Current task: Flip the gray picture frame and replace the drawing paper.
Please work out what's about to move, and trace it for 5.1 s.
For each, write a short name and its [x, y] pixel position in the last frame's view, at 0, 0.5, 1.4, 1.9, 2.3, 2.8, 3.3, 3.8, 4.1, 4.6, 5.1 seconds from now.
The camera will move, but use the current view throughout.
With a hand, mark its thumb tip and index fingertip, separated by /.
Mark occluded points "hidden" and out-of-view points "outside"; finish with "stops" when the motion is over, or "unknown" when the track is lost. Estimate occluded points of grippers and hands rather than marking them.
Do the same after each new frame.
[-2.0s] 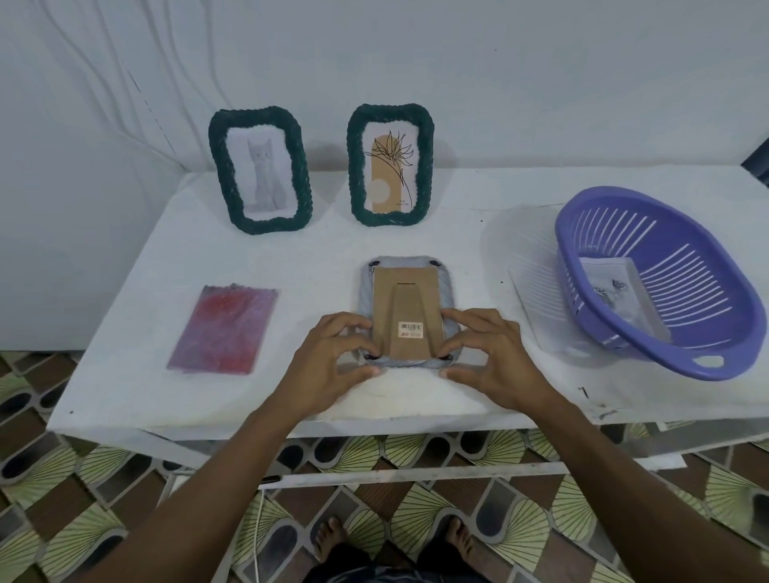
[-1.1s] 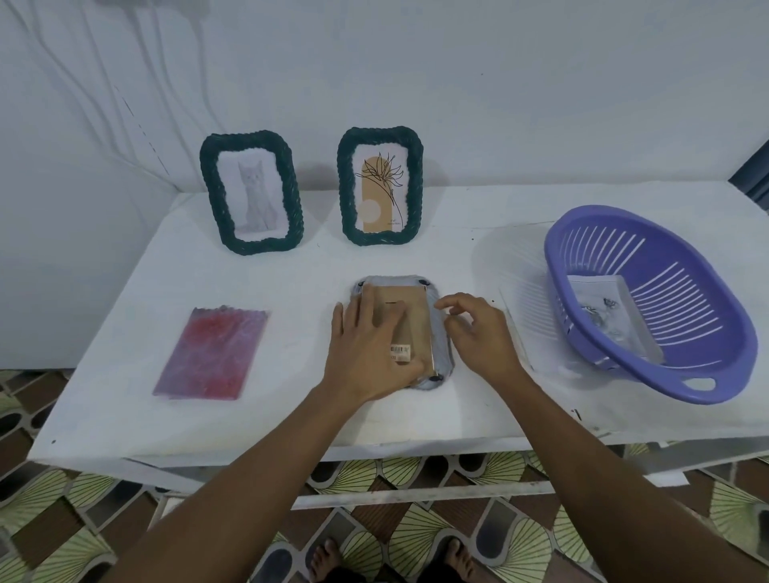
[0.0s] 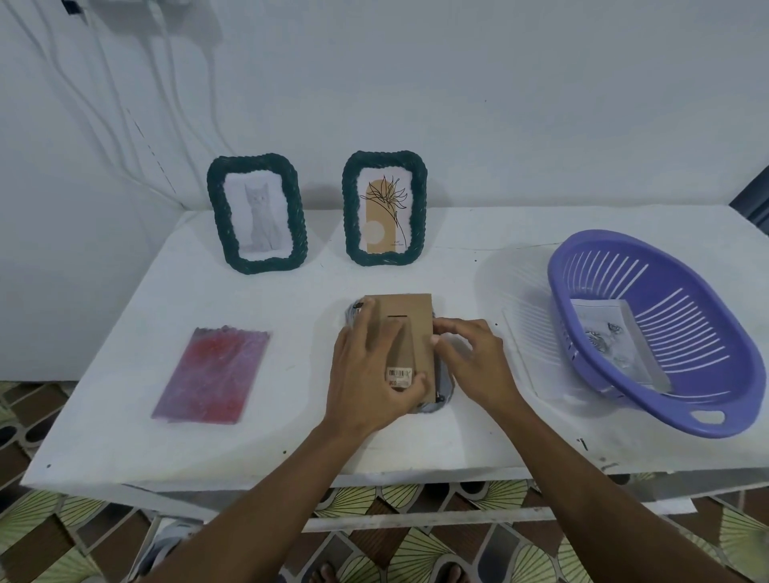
brown cardboard frame backing: [400, 346] [314, 343] [303, 361] stops
old white paper with cat drawing: hidden [394, 351] [403, 349] [402, 349] [399, 346] [413, 303] [519, 338] [556, 348] [550, 351] [551, 358] [551, 358]
purple plastic basket: [655, 332] [655, 332] [655, 332] [655, 332] [655, 332] [655, 332] [668, 329] [671, 330] [663, 331] [657, 332] [654, 333]
left hand: [424, 374]/[399, 322] [339, 361]/[317, 311] [383, 356]/[370, 327] [399, 357]/[373, 304] [395, 354]/[374, 305] [401, 321]/[410, 288] [509, 342]/[514, 303] [553, 362]/[536, 302] [552, 357]/[535, 313] [578, 305]/[565, 275] [574, 312]/[561, 281]
right hand: [433, 331]/[430, 321] [424, 353]/[420, 338] [438, 351]/[434, 335] [432, 356]/[430, 336] [433, 355]/[429, 336] [478, 314]/[471, 291] [570, 313]/[562, 284] [580, 311]/[569, 285] [569, 315]/[558, 290] [573, 336]/[582, 307] [566, 343]/[583, 304]

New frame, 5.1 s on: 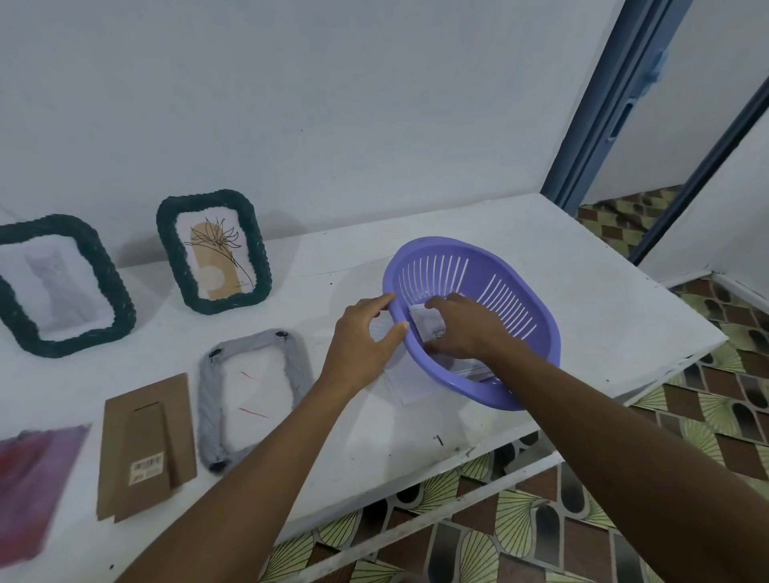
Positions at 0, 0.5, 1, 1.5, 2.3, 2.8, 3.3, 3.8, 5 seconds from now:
gray picture frame: [255, 397] [255, 397] [255, 397] [255, 397] [255, 397] [255, 397] [255, 397] [255, 397] [241, 407]
brown cardboard frame backing: [147, 446] [147, 446] [147, 446] [147, 446] [147, 446] [147, 446] [147, 446] [157, 440] [223, 393]
white paper with rose drawing: [442, 337] [454, 339] [463, 330] [313, 313] [204, 416] [189, 413] [172, 419] [157, 441] [157, 441]
left hand: [404, 320]/[391, 292] [407, 319]/[392, 292] [399, 316]/[386, 284] [310, 308]/[290, 273] [222, 406]/[223, 383] [219, 400]/[222, 374] [219, 397]/[217, 372] [166, 443]/[156, 409] [222, 409]/[218, 369]
right hand: [415, 347]/[425, 306] [432, 318]/[433, 285] [442, 299]/[444, 259] [342, 277]/[349, 235] [277, 386]/[279, 369] [277, 389]/[278, 364] [279, 388]/[278, 366] [287, 378]/[281, 364] [236, 362]/[233, 339]

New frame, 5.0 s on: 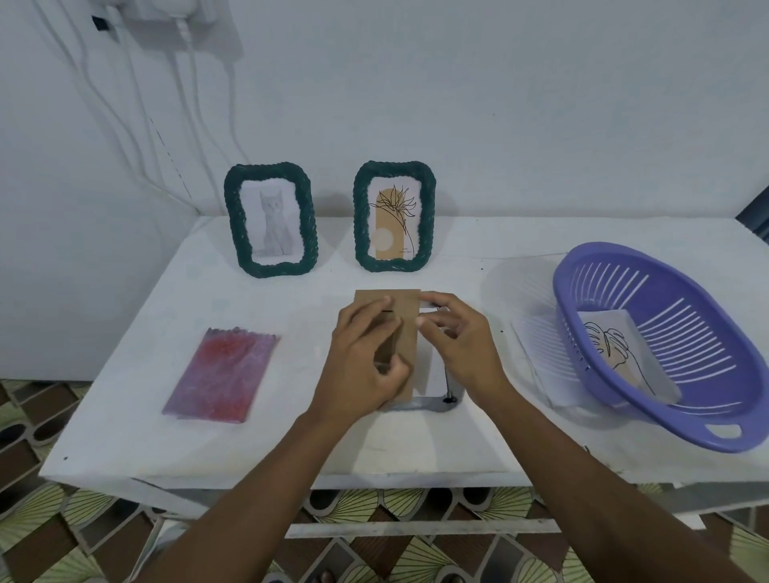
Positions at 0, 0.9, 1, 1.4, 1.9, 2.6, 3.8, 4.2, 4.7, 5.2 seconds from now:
gray picture frame: [423, 361] [423, 361] [423, 361] [414, 356] [415, 354] [412, 353] [414, 359] [412, 358] [373, 351] [374, 349]
brown cardboard frame backing: [387, 343] [411, 352] [410, 354] [412, 358] [411, 359] [411, 364] [411, 356] [409, 355] [374, 348] [365, 343]
left hand: [399, 355]/[398, 320] [392, 348]/[385, 322] [392, 351]/[386, 328] [389, 356]/[381, 335] [390, 339]/[386, 333] [384, 314]/[384, 300] [386, 405]/[387, 372] [380, 398]/[383, 375] [349, 375]/[350, 356] [440, 373]/[428, 335]
right hand: [417, 317]/[418, 297] [440, 323]/[434, 308] [438, 331]/[433, 316] [438, 340]/[436, 332] [433, 336]/[433, 333] [433, 316]/[432, 304] [449, 406]/[441, 374] [442, 400]/[438, 374] [411, 380]/[404, 360] [466, 360]/[459, 338]

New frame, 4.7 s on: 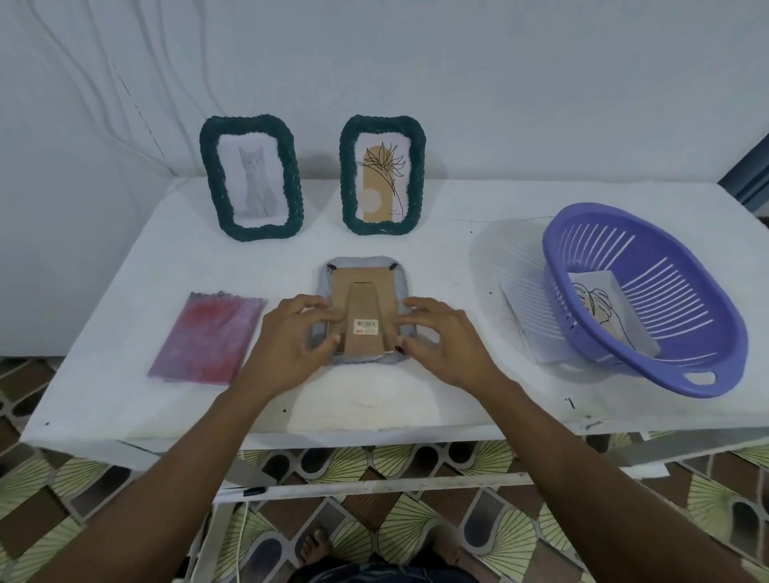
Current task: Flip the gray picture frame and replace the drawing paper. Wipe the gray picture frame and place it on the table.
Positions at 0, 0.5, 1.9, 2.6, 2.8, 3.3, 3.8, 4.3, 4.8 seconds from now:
gray picture frame: [363, 309] [361, 309] [385, 306] [397, 319] [399, 320] [394, 321] [400, 320] stops
white paper with rose drawing: hidden hidden [385, 304] [396, 316] [399, 316] [395, 317] [403, 318] stops
pink and purple cloth: [208, 338] [208, 338] [208, 338] [208, 338] [205, 339] [272, 320] [382, 309] [386, 287] [392, 330]
left hand: [339, 335]/[340, 318] [430, 333]/[418, 297] [353, 317]/[354, 277] [341, 320]/[340, 299] [254, 328]/[252, 305] [270, 324]/[283, 295] [386, 316]/[397, 305] [397, 294]/[396, 283] [395, 342]/[411, 330]
right hand: [401, 340]/[394, 320] [455, 321]/[448, 299] [418, 304]/[420, 278] [429, 314]/[428, 294] [429, 312]/[429, 295] [425, 311]/[423, 294] [427, 312]/[426, 295] [429, 311]/[425, 296] [435, 307]/[428, 295]

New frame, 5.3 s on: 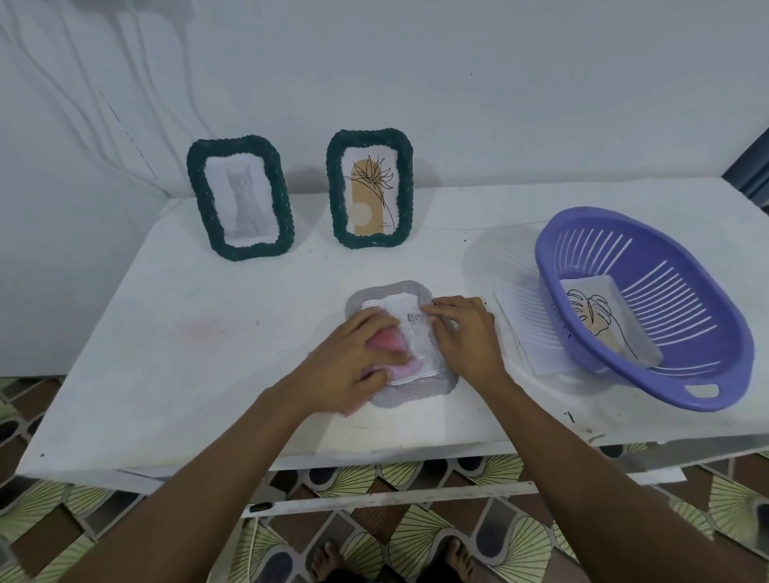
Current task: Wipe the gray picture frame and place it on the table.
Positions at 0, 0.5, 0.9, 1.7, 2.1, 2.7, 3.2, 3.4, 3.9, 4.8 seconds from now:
gray picture frame: [400, 343] [383, 342] [380, 344] [350, 352] [357, 351] [425, 233] [491, 144] [498, 137] [497, 141] [517, 164]
white paper with rose drawing: [405, 338] [386, 338] [384, 338] [362, 343] [366, 344] [426, 238] [485, 157] [492, 151] [491, 155] [504, 175]
pink and purple cloth: [384, 352] [358, 320] [334, 354] [209, 356] [199, 359] stops
left hand: [390, 368]/[409, 353] [366, 332]/[373, 319] [341, 366]/[344, 338] [248, 345]/[229, 312] [368, 344]/[356, 312] [388, 262]/[409, 222] [440, 207]/[459, 167] [448, 199]/[465, 157] [446, 204]/[467, 168] [442, 255]/[448, 225]
right hand: [436, 319]/[424, 307] [426, 321]/[422, 311] [427, 321]/[425, 311] [426, 320]/[421, 310] [419, 331]/[418, 309] [466, 241]/[465, 214] [510, 193]/[508, 169] [515, 188]/[509, 165] [512, 191]/[505, 171] [545, 250]/[541, 225]

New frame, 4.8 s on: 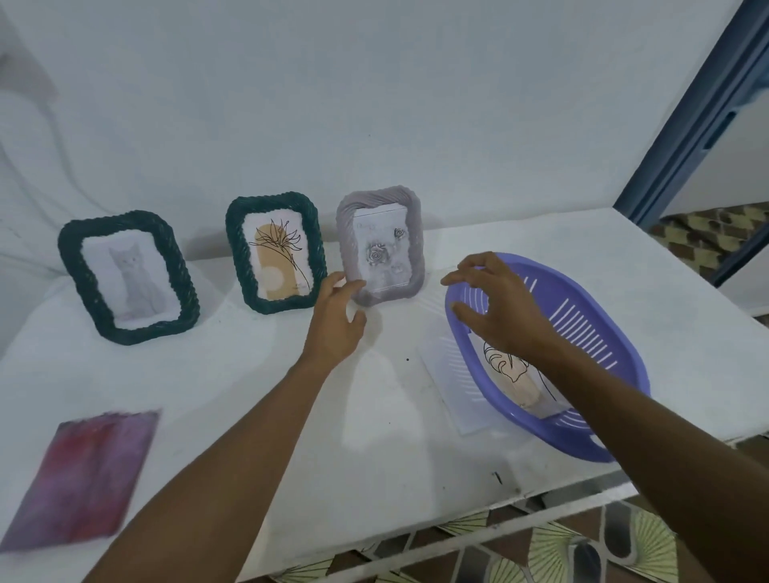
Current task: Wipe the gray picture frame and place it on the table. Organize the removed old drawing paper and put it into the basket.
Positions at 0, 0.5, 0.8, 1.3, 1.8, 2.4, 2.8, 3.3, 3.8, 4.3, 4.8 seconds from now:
gray picture frame: [381, 245] [385, 240] [401, 240] stops
old white paper with cat drawing: [457, 385] [457, 385] [457, 385] [478, 381] [442, 355] [425, 295] [450, 294] [452, 286] [501, 296] [530, 364] [514, 370]
purple plastic basket: [549, 357] [549, 355] [550, 355] [591, 360] [599, 368] [579, 374] [579, 374] [579, 374] [579, 374] [557, 363] [551, 363]
left hand: [359, 313]/[362, 283] [359, 307]/[356, 272] [391, 338]/[382, 313] [473, 399]/[440, 349] [431, 374]/[386, 308] [414, 324]/[378, 239] [430, 318]/[436, 273] [423, 290]/[430, 234] [471, 301]/[494, 269] [475, 335]/[474, 311] [464, 331]/[460, 305]
right hand: [452, 305]/[445, 280] [441, 309]/[435, 290] [438, 313]/[438, 294] [492, 298]/[484, 279] [479, 313]/[474, 290] [450, 285]/[476, 231] [474, 291]/[491, 258] [475, 271]/[477, 246] [525, 291]/[520, 270] [548, 349]/[535, 335] [525, 364]/[523, 339]

